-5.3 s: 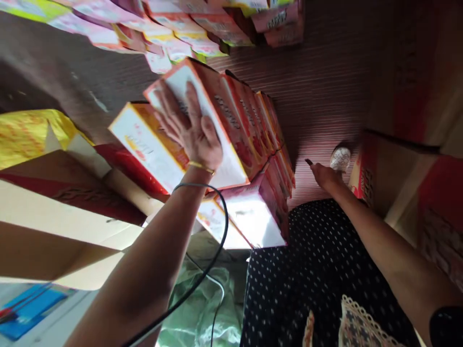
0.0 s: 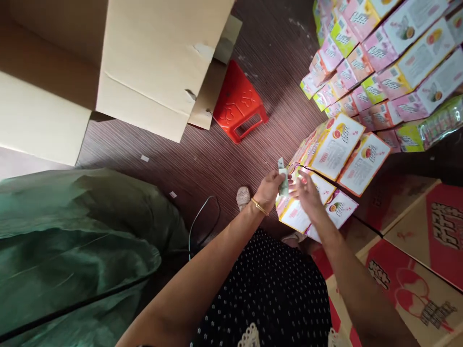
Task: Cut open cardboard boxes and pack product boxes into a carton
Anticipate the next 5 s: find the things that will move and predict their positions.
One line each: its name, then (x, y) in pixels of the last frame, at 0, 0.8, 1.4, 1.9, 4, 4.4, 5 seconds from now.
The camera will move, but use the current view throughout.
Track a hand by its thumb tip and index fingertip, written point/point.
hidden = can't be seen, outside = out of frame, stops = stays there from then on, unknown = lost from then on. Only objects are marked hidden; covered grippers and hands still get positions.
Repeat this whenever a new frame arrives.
small utility knife: (282, 177) (313, 131) (310, 158) (306, 149) hidden (277, 162) (273, 188)
left hand: (284, 173)/(284, 175) (313, 132)/(314, 141) (308, 158)/(305, 168) (306, 150)/(305, 157) (293, 142)/(293, 146) (277, 162)/(276, 167) (273, 187)/(273, 196)
right hand: (302, 173)/(302, 169) (335, 138)/(340, 126) stops

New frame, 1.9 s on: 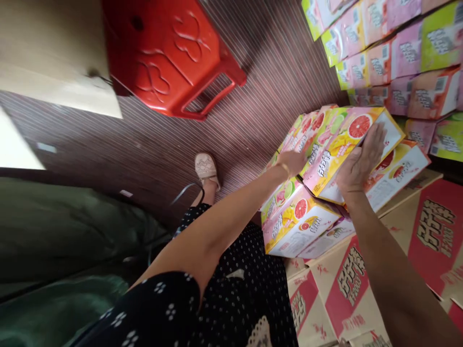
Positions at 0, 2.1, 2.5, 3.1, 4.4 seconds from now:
small utility knife: (306, 149) hidden (262, 151) (259, 209) hidden
left hand: (307, 152)/(302, 159) (285, 121)/(285, 125) (263, 151)/(261, 156) (258, 209)/(258, 217) (267, 210)/(264, 214)

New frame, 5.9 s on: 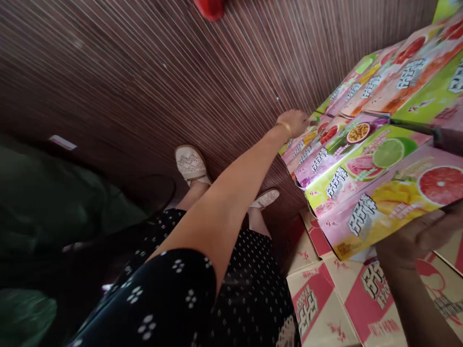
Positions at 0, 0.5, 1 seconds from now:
small utility knife: (311, 120) (285, 134) (275, 154)
left hand: (307, 121)/(304, 128) (286, 134)/(281, 139) (273, 156)/(270, 159)

